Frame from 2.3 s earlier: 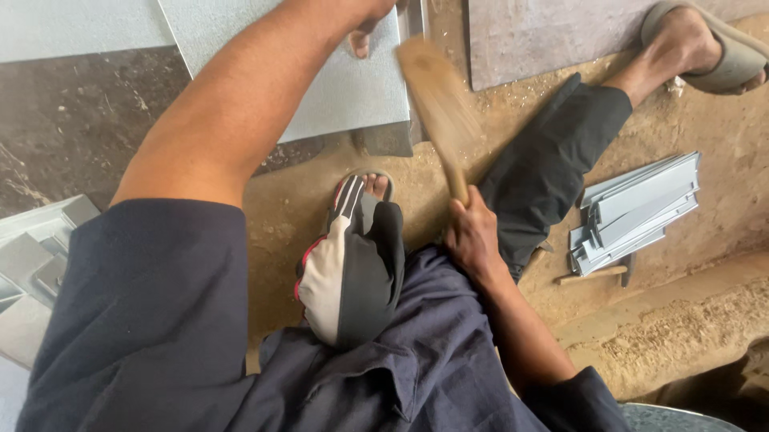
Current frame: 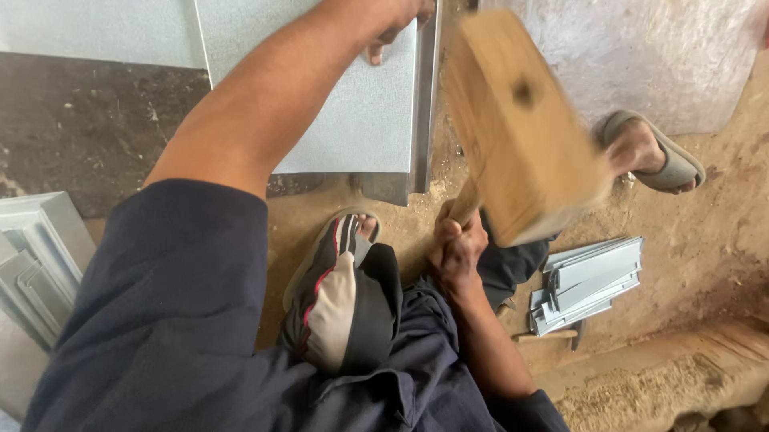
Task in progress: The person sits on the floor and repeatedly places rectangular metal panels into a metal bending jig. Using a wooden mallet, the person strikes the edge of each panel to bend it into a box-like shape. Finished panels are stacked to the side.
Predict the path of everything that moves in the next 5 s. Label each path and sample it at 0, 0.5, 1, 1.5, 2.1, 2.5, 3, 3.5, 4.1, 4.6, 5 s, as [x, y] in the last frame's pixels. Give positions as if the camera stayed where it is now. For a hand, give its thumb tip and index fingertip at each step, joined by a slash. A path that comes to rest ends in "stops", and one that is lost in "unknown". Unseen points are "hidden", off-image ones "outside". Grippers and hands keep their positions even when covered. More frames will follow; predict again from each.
wooden mallet: [519, 130] [508, 85] [542, 61] outside outside [527, 51] [470, 34] [502, 6] [493, 35] [459, 68] [542, 116]
right hand: [455, 201]/[447, 211] [468, 208]/[449, 219] [465, 176]/[457, 189] [453, 149]/[449, 161] [456, 115]/[450, 131] [470, 147]/[450, 175] [440, 140]/[426, 168] [446, 125]/[430, 147] [443, 134]/[427, 154] [430, 159]/[418, 189] [470, 181]/[443, 198]

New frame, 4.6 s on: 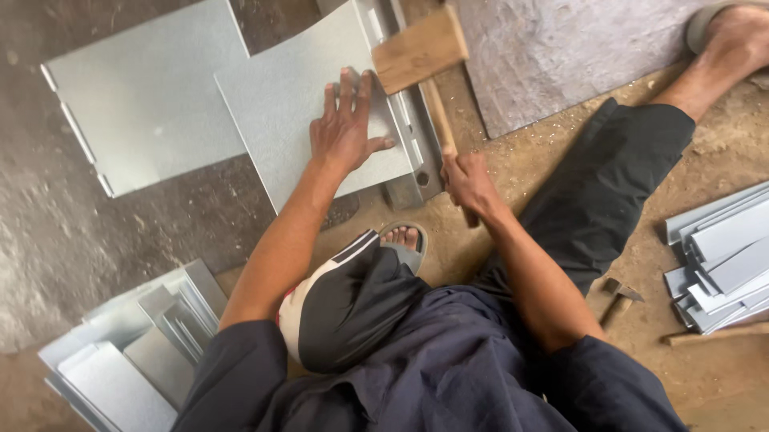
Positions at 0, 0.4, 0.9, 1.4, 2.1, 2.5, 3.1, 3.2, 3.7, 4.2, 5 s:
wooden mallet: [421, 60] [527, 60] [530, 99] [534, 120] [530, 116] stops
galvanized metal panel: [315, 106] [312, 109] [314, 112] [314, 108] [272, 73] [382, 71] [451, 107] [449, 108] [280, 85] [89, 184] [114, 418]
left hand: [390, 147]/[364, 73] [387, 147]/[367, 75] [390, 144]/[367, 73] [385, 141]/[368, 69] [271, 142]/[262, 113] [339, 177]/[304, 136] [355, 53]/[349, 29] [348, 58]/[347, 33] [382, 133]/[370, 119] [116, 263]/[92, 249] [77, 367]/[32, 377]
right hand: [445, 153]/[448, 186] [495, 159]/[474, 186] [499, 197]/[481, 223] [500, 215]/[486, 237] [496, 172]/[517, 154] [480, 124]/[474, 101] [517, 156]/[509, 153] [519, 160]/[513, 154] [388, 134]/[357, 130] [463, 178]/[452, 181] [482, 178]/[473, 185]

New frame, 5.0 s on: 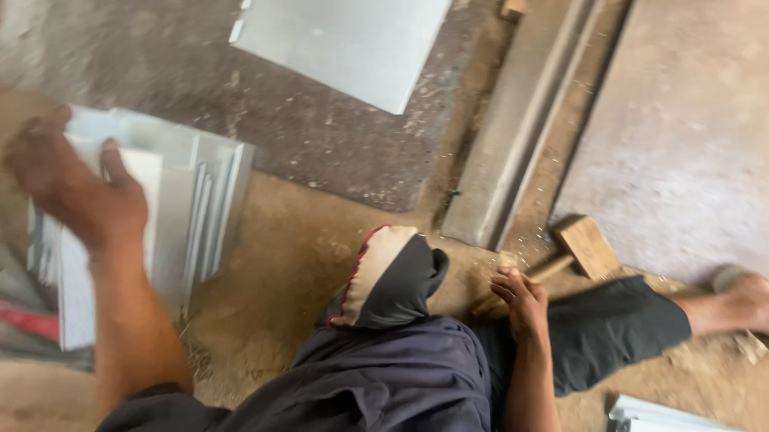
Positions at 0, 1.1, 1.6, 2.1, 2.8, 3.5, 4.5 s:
galvanized metal panel: [342, 36] [450, 122] [465, 130] [457, 139] [461, 111] stops
left hand: [125, 150]/[91, 127] [413, 200]/[417, 185] [399, 181]/[400, 185] [399, 171]/[401, 175] [534, 159]/[511, 102] [553, 153]/[516, 82] [526, 148]/[524, 95]
right hand: [515, 271]/[501, 271] [459, 188]/[448, 196] [521, 219]/[511, 219] [509, 215]/[501, 218] [508, 211]/[502, 213] [509, 211]/[503, 214] [549, 110]/[564, 90]

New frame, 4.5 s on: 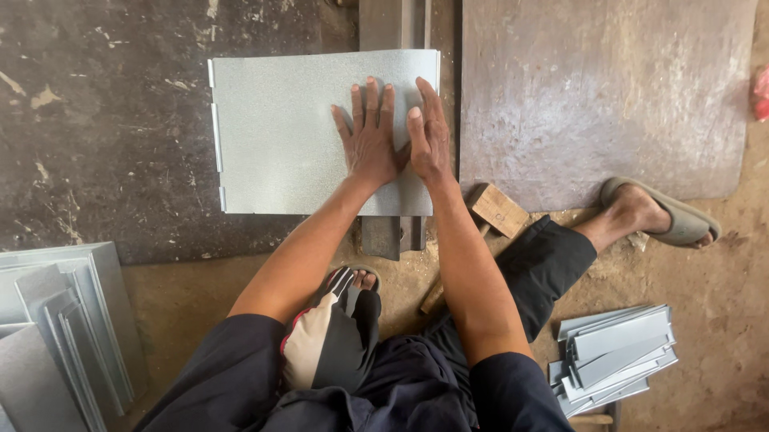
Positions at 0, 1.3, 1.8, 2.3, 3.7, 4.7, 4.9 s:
wooden mallet: [496, 214] [496, 214] [491, 221] [434, 213] [422, 185] [474, 147] [461, 105]
galvanized metal panel: [322, 132] [314, 131] [305, 131] [317, 153] [308, 136] [308, 143] [309, 134]
left hand: [408, 138]/[386, 87] [390, 138]/[414, 103] [369, 170]/[410, 139] [389, 165]/[414, 141] [376, 157]/[416, 131] [415, 210]/[407, 196] [413, 209]/[406, 195]
right hand: [412, 110]/[421, 78] [452, 236]/[465, 237] [465, 259]/[457, 270] [426, 291]/[427, 286] [424, 266]/[430, 291] [438, 234]/[434, 238] [435, 226]/[433, 247]

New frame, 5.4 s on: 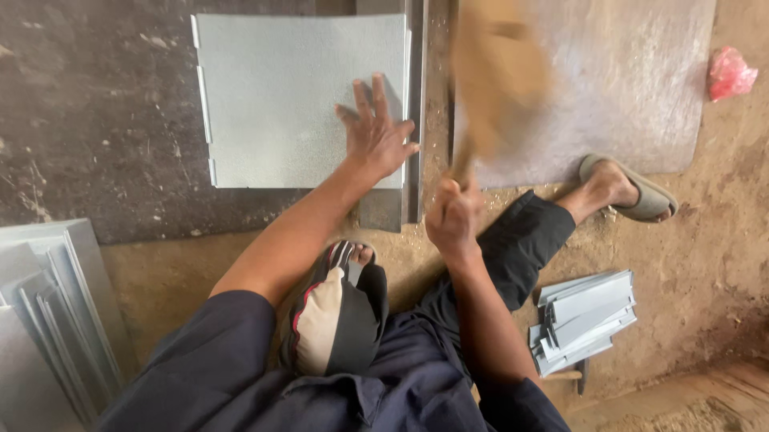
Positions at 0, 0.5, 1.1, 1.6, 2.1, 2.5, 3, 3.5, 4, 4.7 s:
wooden mallet: [499, 78] [494, 13] [475, 1] [444, 66] [440, 46] [490, 60] [499, 94] [443, 109] [454, 146] [446, 165]
galvanized metal panel: [303, 102] [305, 102] [309, 102] [313, 101] [317, 100] [317, 100] [313, 99] [319, 100] stops
left hand: [418, 153]/[411, 129] [416, 147]/[406, 127] [416, 142]/[411, 99] [404, 125]/[374, 63] [402, 125]/[372, 63] [400, 125]/[371, 62] [399, 124]/[372, 62] [370, 162]/[374, 80] [370, 160]/[380, 80] [372, 156]/[384, 73]
right hand: [449, 177]/[440, 182] [453, 140]/[441, 165] [462, 124]/[447, 154] [434, 152]/[425, 172] [428, 141]/[417, 164] [454, 138]/[432, 159] [458, 162]/[436, 179] [430, 188]/[419, 209] [441, 219]/[427, 241] [436, 238]/[427, 261]

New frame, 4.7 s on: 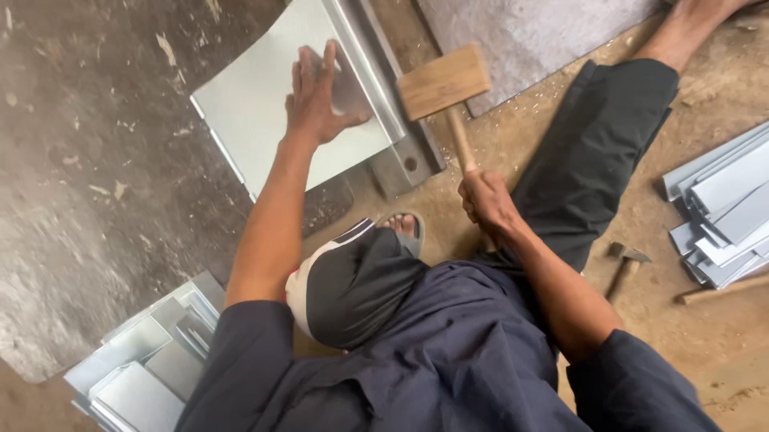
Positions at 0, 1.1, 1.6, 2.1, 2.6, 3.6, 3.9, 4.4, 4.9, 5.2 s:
wooden mallet: [445, 89] [508, 90] [509, 93] [510, 87] stops
galvanized metal panel: [294, 102] [281, 145] [347, 142] [345, 141] [328, 151] [312, 132] [321, 133] [308, 106] stops
left hand: [367, 123]/[329, 41] [340, 166]/[357, 94] [355, 195]/[348, 139] [353, 179]/[349, 161] [339, 191]/[360, 185] [367, 155]/[375, 146] [373, 157]/[376, 146] [374, 152]/[383, 147] [371, 160]/[383, 154] [387, 165]/[391, 163]
right hand: [470, 170]/[471, 199] [478, 163]/[481, 184] [479, 175]/[489, 168] [406, 148]/[413, 149] [394, 142]/[400, 148] [413, 145]/[411, 148] [418, 140]/[415, 142] [415, 137]/[414, 143] [417, 141]/[414, 142] [419, 143]/[421, 148]

